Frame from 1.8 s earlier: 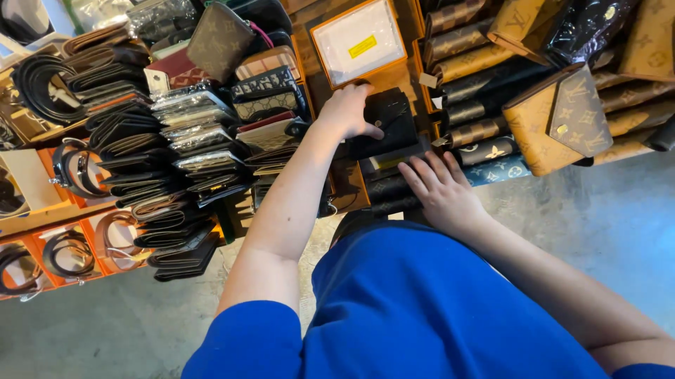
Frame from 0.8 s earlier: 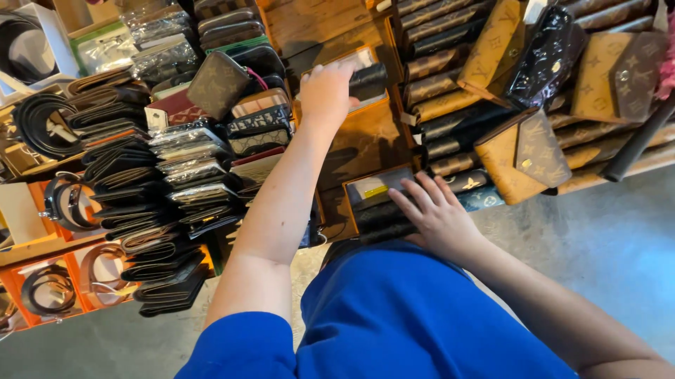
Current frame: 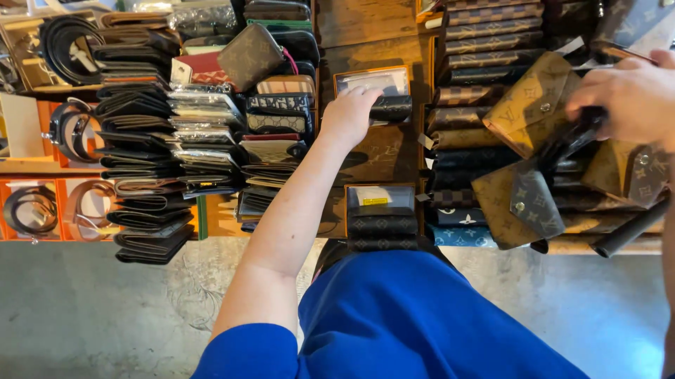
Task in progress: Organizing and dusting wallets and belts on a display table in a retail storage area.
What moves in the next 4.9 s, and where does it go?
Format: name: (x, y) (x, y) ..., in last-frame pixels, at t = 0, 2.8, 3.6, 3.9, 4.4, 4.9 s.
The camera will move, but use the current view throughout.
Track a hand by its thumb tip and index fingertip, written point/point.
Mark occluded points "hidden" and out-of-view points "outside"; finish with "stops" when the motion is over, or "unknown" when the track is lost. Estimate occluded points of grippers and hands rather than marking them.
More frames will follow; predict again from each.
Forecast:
black embossed wallet: (380, 107) (368, 61) (382, 62) (383, 65) (386, 71) (381, 76)
orange box tray with white lining: (372, 89) (372, 89) (372, 89) (372, 89) (372, 89) (371, 109)
glossy black wallet: (572, 137) (378, 92) (382, 86) (379, 96) (393, 90) (382, 99)
glossy black wallet: hidden (540, 11) (378, 119) stops
left hand: (364, 111)/(378, 92) (358, 107)/(363, 43) (389, 93)/(372, 47) (383, 78)/(379, 48) (368, 100)/(370, 64) (370, 103)/(377, 71)
right hand: (606, 134)/(576, 109) (559, 63)/(556, 24) (395, 119)/(390, 94) (391, 119)/(387, 96) (391, 125)/(385, 102) (389, 125)/(379, 59)

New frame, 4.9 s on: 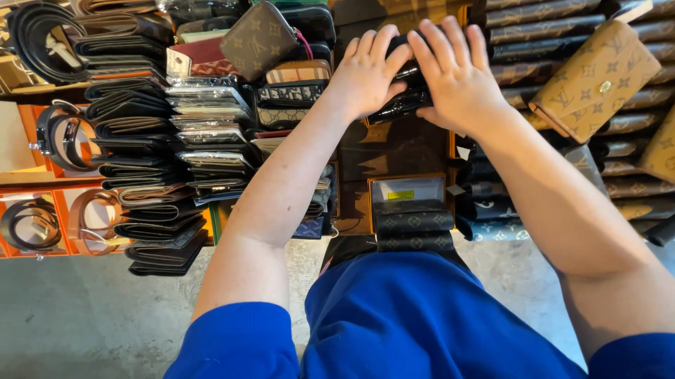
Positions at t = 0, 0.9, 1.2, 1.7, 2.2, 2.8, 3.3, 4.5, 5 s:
black embossed wallet: (406, 48) (413, 95) (415, 110) (418, 100) (418, 100) (418, 100) (418, 100) (415, 110) (415, 109)
orange box tray with white lining: (406, 97) (408, 149) (414, 152) (416, 144) stops
glossy black wallet: (409, 76) (406, 130) (412, 136) (420, 127) (420, 127) (420, 127) (420, 127) (413, 137) (413, 139)
glossy black wallet: (403, 103) (405, 150) (408, 158) (413, 150) (413, 150) (413, 150) (413, 150) (414, 160) (418, 161)
tan wallet with brown flap: (575, 174) (575, 174) (575, 174) (568, 197) (586, 202) (435, 198) (410, 191) stops
left hand: (397, 83)/(405, 45) (393, 160)/(408, 90) (390, 172)/(411, 100) (416, 183)/(415, 92) (445, 146)/(437, 82) (398, 265)/(404, 223) (392, 255)/(395, 217) (387, 162)/(358, 136) (393, 161)/(372, 132)
right hand: (423, 111)/(415, 33) (422, 158)/(426, 90) (417, 185)/(435, 102) (556, 215)/(617, 162) (583, 221)/(625, 183) (464, 218)/(450, 176) (416, 203)/(403, 173) (430, 136)/(469, 92) (431, 131)/(464, 81)

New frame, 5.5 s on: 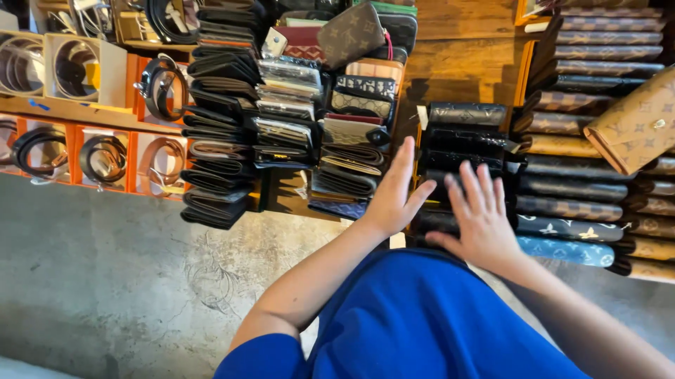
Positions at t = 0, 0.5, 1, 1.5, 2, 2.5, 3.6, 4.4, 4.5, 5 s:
brown monogram zip purse: (350, 35) (350, 35) (350, 35) (350, 35) (350, 35) (350, 35) (350, 35) (321, 48) (309, 42) (297, 35)
left hand: (433, 187)/(412, 139) (377, 188)/(373, 147) (389, 178)/(382, 130) (466, 116)/(493, 80) (455, 153)/(465, 117) (349, 221)/(334, 169) (364, 177)/(356, 124) (313, 59)/(314, 28) (296, 54)/(301, 14) (297, 99)/(291, 71)
right hand: (427, 239)/(447, 177) (416, 220)/(438, 167) (413, 242)/(432, 182) (445, 230)/(439, 182) (440, 228)/(433, 186) (438, 240)/(428, 188) (414, 151)/(440, 109) (451, 46)/(471, 3) (460, 25)/outside outside

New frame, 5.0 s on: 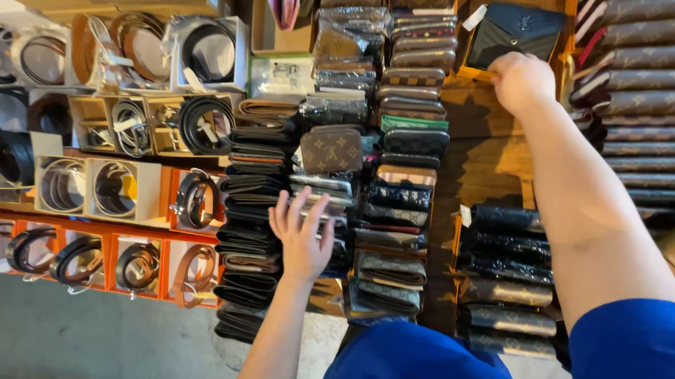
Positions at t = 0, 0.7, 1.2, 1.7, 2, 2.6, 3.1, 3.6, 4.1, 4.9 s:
black chevron wallet: (515, 36) (507, 163) (498, 155) (494, 152) (493, 149) (519, 145) (357, 125) (309, 128) (315, 122) (299, 129)
orange box tray with cream lining: (513, 53) (508, 176) (504, 162) (505, 152) stops
left hand: (333, 219)/(327, 195) (477, 290)/(492, 245) (504, 273)/(500, 221) (503, 273)/(493, 224) (428, 265)/(428, 238) (400, 217)/(397, 190) (369, 142)/(353, 132) (306, 137)/(269, 130) (316, 138)/(274, 127) (351, 180)/(299, 140)
right hand: (498, 79)/(495, 75) (517, 153)/(518, 143) (491, 157)/(487, 121) (492, 166)/(493, 122) (492, 165)/(491, 120) (531, 162)/(535, 117) (368, 150)/(380, 91) outside outside (422, 89)/(411, 82)

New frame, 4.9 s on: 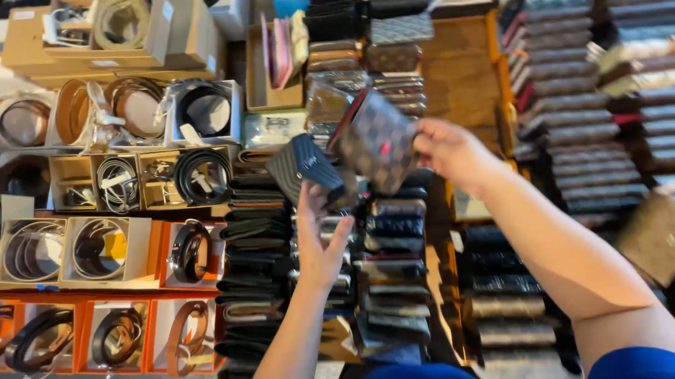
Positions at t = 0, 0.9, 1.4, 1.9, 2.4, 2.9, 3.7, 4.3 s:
black chevron wallet: (306, 171) (317, 162) stops
orange box tray with cream lining: (472, 202) (472, 202) (472, 202) (472, 202) (472, 202) (472, 202) (472, 202) (490, 201)
checkered wallet with red button: (376, 141) outside outside outside outside outside outside outside
left hand: (354, 216)/(306, 180) outside (662, 318)/(617, 278) (656, 332)/(631, 307) (647, 266)/(629, 237) (634, 197)/(608, 155) (611, 174)/(589, 133) (464, 185)/(464, 171)
right hand: (412, 138)/(403, 133) (646, 343)/outside (644, 344)/outside (655, 369)/(648, 333) outside outside outside outside/(664, 258)

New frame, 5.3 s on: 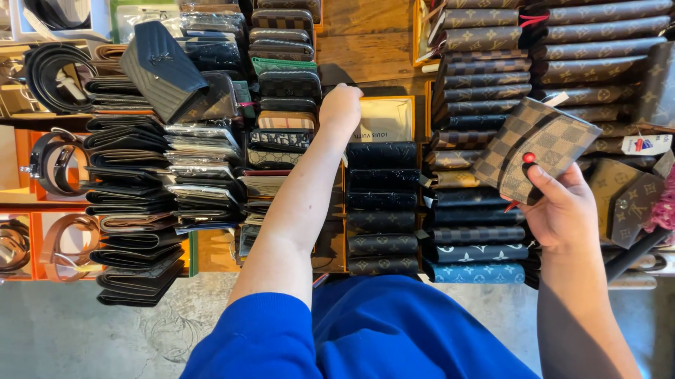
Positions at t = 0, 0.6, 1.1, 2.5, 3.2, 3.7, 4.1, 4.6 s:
tan monogram wallet: (530, 148) (530, 148) (530, 148) (631, 256) (518, 256) (525, 187) (531, 180) (508, 203)
tan wallet with brown flap: (626, 202) (626, 202) (626, 202) (625, 193) (550, 218) (513, 154) (532, 151) (497, 173)
orange box tray with cream lining: (381, 121) (380, 115) (380, 117) (415, 117) stops
checkered wallet with red button: (536, 151) (378, 85) (368, 85) (414, 110) stops
brown monogram flap wallet: (658, 84) (658, 84) (658, 84) (658, 84) (658, 84) (589, 154) (530, 212) (509, 219)
left hand: (355, 97)/(359, 93) (344, 105)/(354, 73) (349, 98)/(359, 76) (606, 237)/(640, 160) (506, 233)/(495, 194) (531, 188)/(482, 147) (521, 185)/(501, 148) (497, 211)/(484, 168)
right hand: (538, 174)/(543, 153) (395, 100)/(392, 78) (391, 90)/(379, 65) (648, 205)/(649, 177) outside/(667, 65) unknown

